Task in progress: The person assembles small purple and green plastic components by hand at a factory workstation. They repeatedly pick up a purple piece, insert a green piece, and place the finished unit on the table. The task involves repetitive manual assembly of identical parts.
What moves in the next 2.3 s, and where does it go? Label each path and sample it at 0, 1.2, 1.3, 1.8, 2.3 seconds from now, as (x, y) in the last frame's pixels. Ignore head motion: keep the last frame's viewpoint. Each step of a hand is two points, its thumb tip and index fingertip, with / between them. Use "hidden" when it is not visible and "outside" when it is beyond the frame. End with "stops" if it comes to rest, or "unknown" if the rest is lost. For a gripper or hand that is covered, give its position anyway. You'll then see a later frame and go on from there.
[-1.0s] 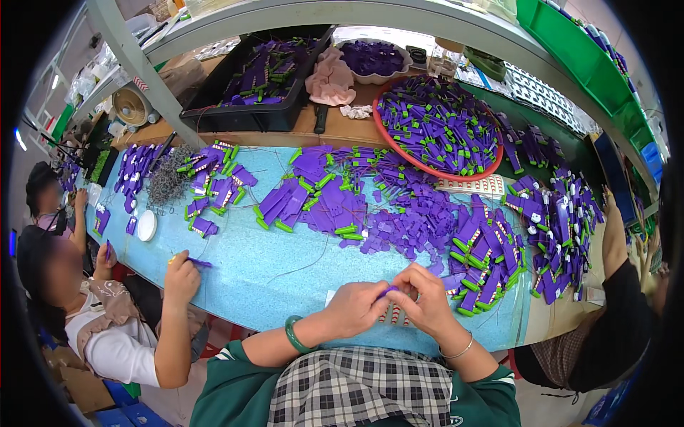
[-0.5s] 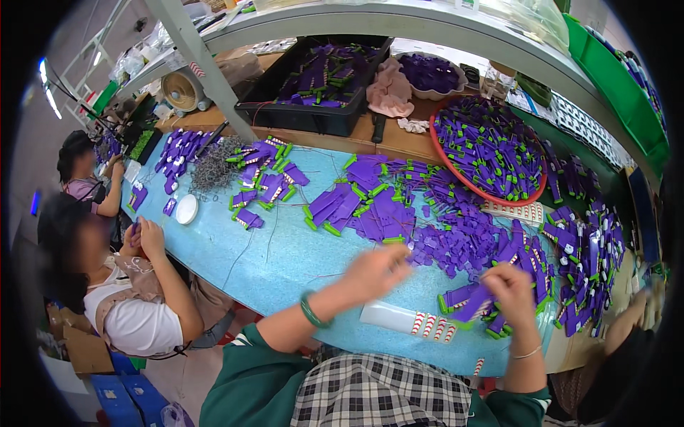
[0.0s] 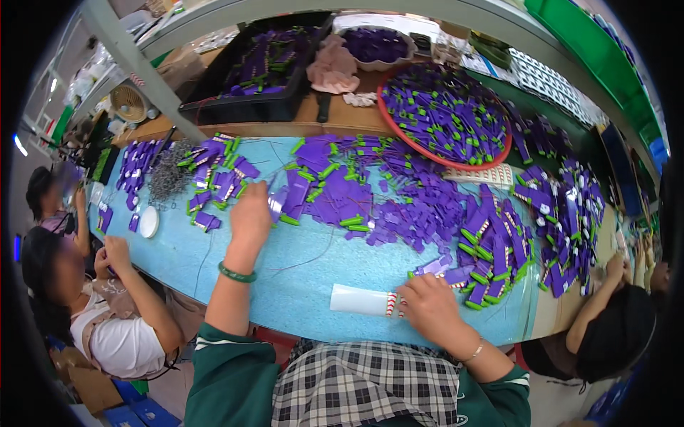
purple plastic piece with green end: (276, 205) (368, 264) (372, 266) (373, 270) (377, 284)
left hand: (261, 199)/(261, 189) (372, 278)/(379, 261) (373, 280)/(382, 260) (378, 290)/(389, 267) (386, 298)/(392, 286)
right hand: (403, 306)/(403, 294) (387, 286)/(391, 282) (386, 287)/(390, 284) (386, 287)/(392, 286) (386, 293)/(400, 279)

